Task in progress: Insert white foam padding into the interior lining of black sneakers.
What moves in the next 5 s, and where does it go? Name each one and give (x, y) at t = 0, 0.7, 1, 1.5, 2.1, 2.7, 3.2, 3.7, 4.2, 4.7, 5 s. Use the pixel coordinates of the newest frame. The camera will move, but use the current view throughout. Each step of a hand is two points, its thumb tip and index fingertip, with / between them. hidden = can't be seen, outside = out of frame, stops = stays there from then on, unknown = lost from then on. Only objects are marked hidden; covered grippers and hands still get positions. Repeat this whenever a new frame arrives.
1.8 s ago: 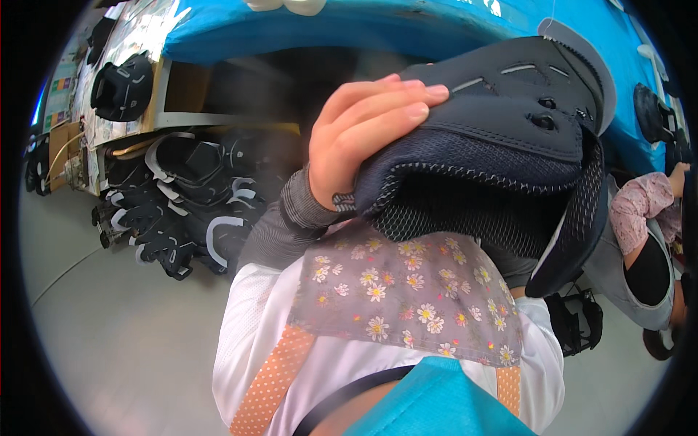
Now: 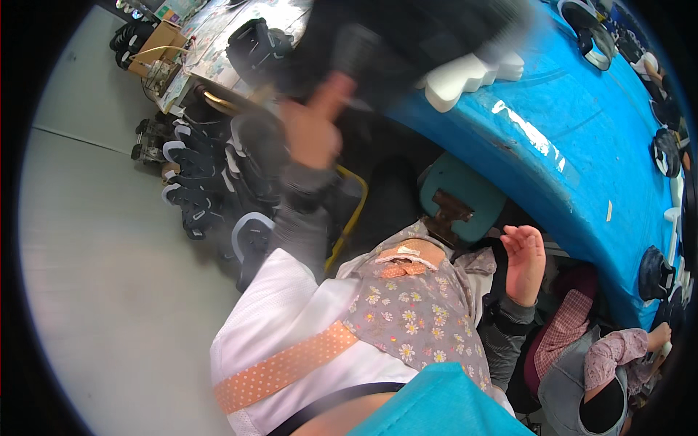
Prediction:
black sneaker upper: (398, 44) (231, 12) (241, 15) (237, 23) (244, 28) (245, 38) (265, 39) (283, 33) (261, 39) stops
left hand: (341, 111)/(337, 70) (244, 15)/(204, 32) (259, 23)/(219, 27) (254, 30)/(218, 38) (219, 20)/(219, 32) (222, 34)/(229, 40) (258, 17)/outside (272, 25)/(263, 4) (319, 30)/(311, 16) (512, 279)/(519, 253) (500, 256)/(505, 245)
right hand: (531, 232)/(522, 227) (539, 244)/(535, 241) (536, 245)/(531, 243) (536, 249)/(532, 247) (532, 250)/(528, 249) (527, 247)/(522, 247) (520, 240)/(515, 241) (517, 228)/(512, 228) (593, 219)/(584, 219) (572, 185)/(569, 193) (549, 211)/(551, 216)

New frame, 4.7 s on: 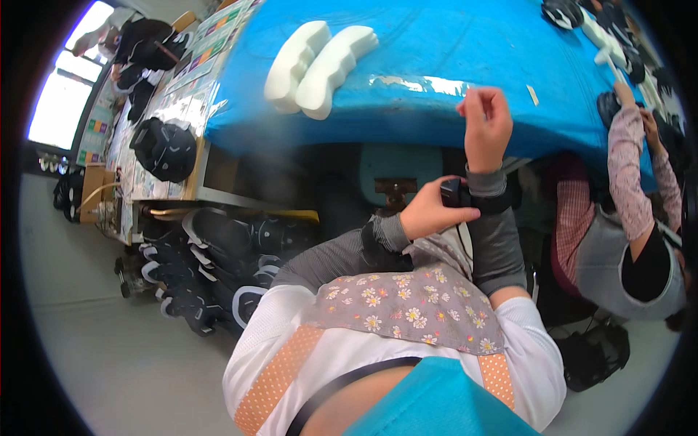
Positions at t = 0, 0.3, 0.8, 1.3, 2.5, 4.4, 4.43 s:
stack of white foam pads: (334, 65) (334, 65) (331, 64) (402, 95) (320, 53) (327, 58) (327, 58)
white foam pad: hidden hidden hidden hidden (490, 75) (424, 148) (423, 149)
left hand: (474, 213)/(469, 186) (449, 202)/(450, 188) (330, 104)/(297, 95) (402, 148)/(405, 117) (317, 83)/(296, 72) (419, 128)/(429, 99) (419, 128)/(428, 99)
right hand: (465, 91)/(468, 100) (465, 130)/(471, 133) (437, 158)/(442, 157) (404, 151)/(422, 109) (556, 137)/(543, 126) (441, 147)/(443, 131) (440, 148)/(443, 131)

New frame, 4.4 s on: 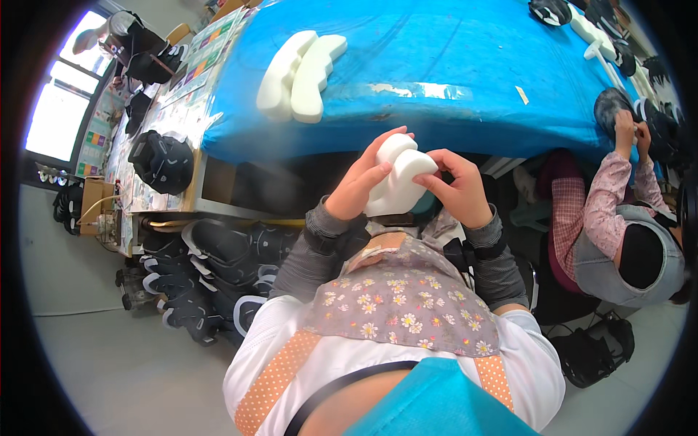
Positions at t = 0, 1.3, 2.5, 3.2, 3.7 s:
white foam pad: (399, 178) (423, 176) (433, 173) (428, 179) (426, 184)
left hand: (392, 162)/(405, 127) (402, 192)/(392, 143) (361, 139)/(349, 118) unknown
right hand: (416, 175)/(420, 158) (444, 172)/(452, 148) (454, 168)/(459, 149) (446, 173)/(451, 154) (442, 176)/(447, 158)

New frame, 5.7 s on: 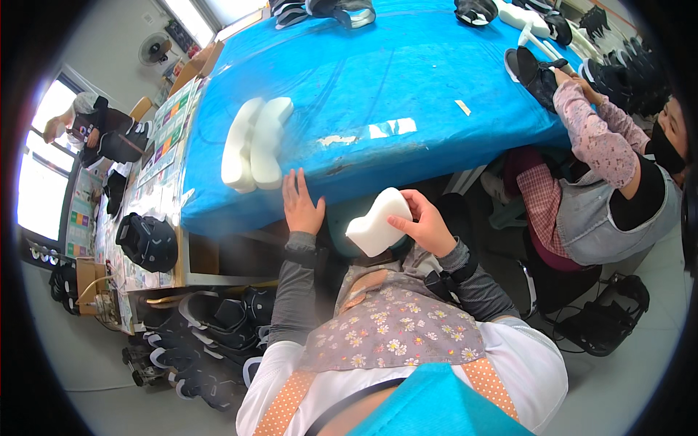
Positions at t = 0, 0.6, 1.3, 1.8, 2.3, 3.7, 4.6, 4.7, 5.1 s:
white foam pad: (378, 222) (378, 225) (385, 227) (384, 229) (383, 230) (381, 234) (382, 238) (381, 230) (356, 210)
black sneaker upper: (476, 11) (476, 11) (476, 11) (476, 11) (476, 11) (359, 105) (360, 128) stops
right hand: (390, 216)/(393, 194) (389, 218)/(392, 197) (395, 215)/(396, 196) (394, 220)/(394, 199) (394, 219)/(393, 200) (391, 233)/(393, 210) (398, 235)/(392, 204) (398, 226)/(392, 196) (373, 206)/(367, 169)

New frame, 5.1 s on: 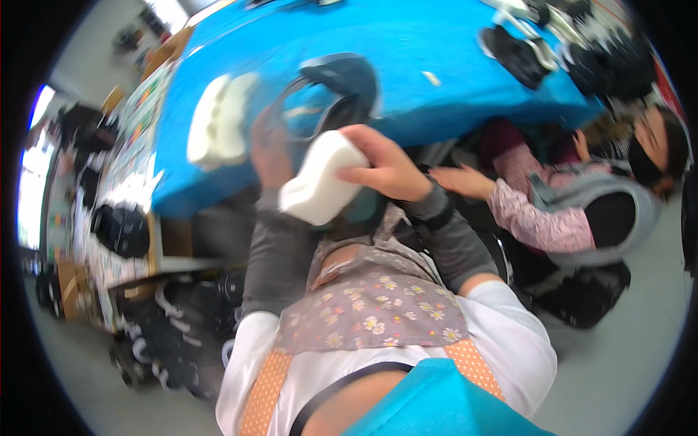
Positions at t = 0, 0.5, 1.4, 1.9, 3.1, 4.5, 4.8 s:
white foam pad: (322, 178) (265, 156) (288, 130) (333, 98) (325, 123) (319, 127) (319, 131)
black sneaker upper: (333, 96) (342, 98) (348, 97) (324, 115) stops
left hand: (279, 128)/(268, 106) (268, 146)/(261, 134) (308, 154)/(300, 140) (313, 153)/(289, 128) (325, 153)/(285, 122) (309, 144)/(290, 126) (306, 143)/(291, 131)
right hand: (339, 173)/(334, 136) (261, 151)/(269, 118) (299, 113)/(302, 96) (356, 87)/(354, 60) (342, 109)/(328, 90) (336, 114)/(325, 96) (337, 118)/(324, 100)

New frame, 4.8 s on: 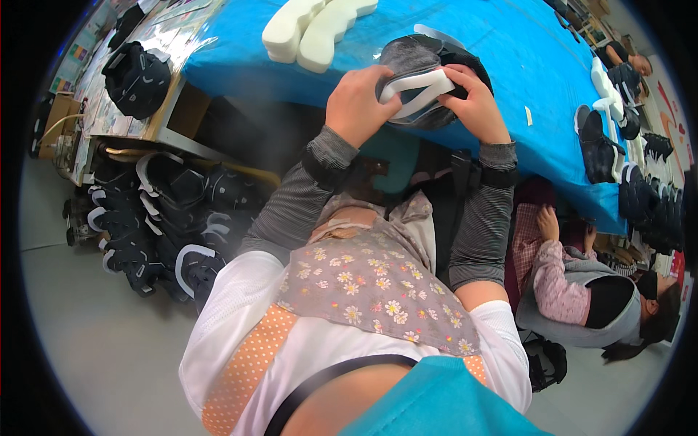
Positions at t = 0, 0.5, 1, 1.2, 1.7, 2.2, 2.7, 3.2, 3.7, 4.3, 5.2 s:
white foam pad: (417, 92) (408, 97) (408, 94) (415, 94) (417, 90) (414, 82) (412, 72) (411, 73) (414, 74) (410, 75) (405, 70)
black sneaker upper: (430, 78) (432, 79) (436, 77) (444, 77) (441, 76) (442, 80) (437, 83) (434, 81) (438, 80) (434, 85) (437, 87)
left hand: (398, 94)/(389, 73) (391, 91)/(386, 73) (392, 89)/(392, 68) (406, 80)/(412, 47) (415, 77)/(427, 62) (419, 64)/(428, 21) (403, 114)/(411, 80) (396, 110)/(402, 87) (396, 125)/(414, 80) (418, 119)/(421, 82) (413, 114)/(415, 77)
right hand: (440, 92)/(437, 68) (440, 97)/(433, 76) (439, 97)/(430, 75) (438, 94)/(430, 72) (434, 90)/(432, 66) (437, 80)/(436, 64) (428, 67)/(429, 56) (430, 78)/(424, 61) (431, 78)/(429, 66) (429, 81)/(428, 69) (437, 65)/(427, 58)

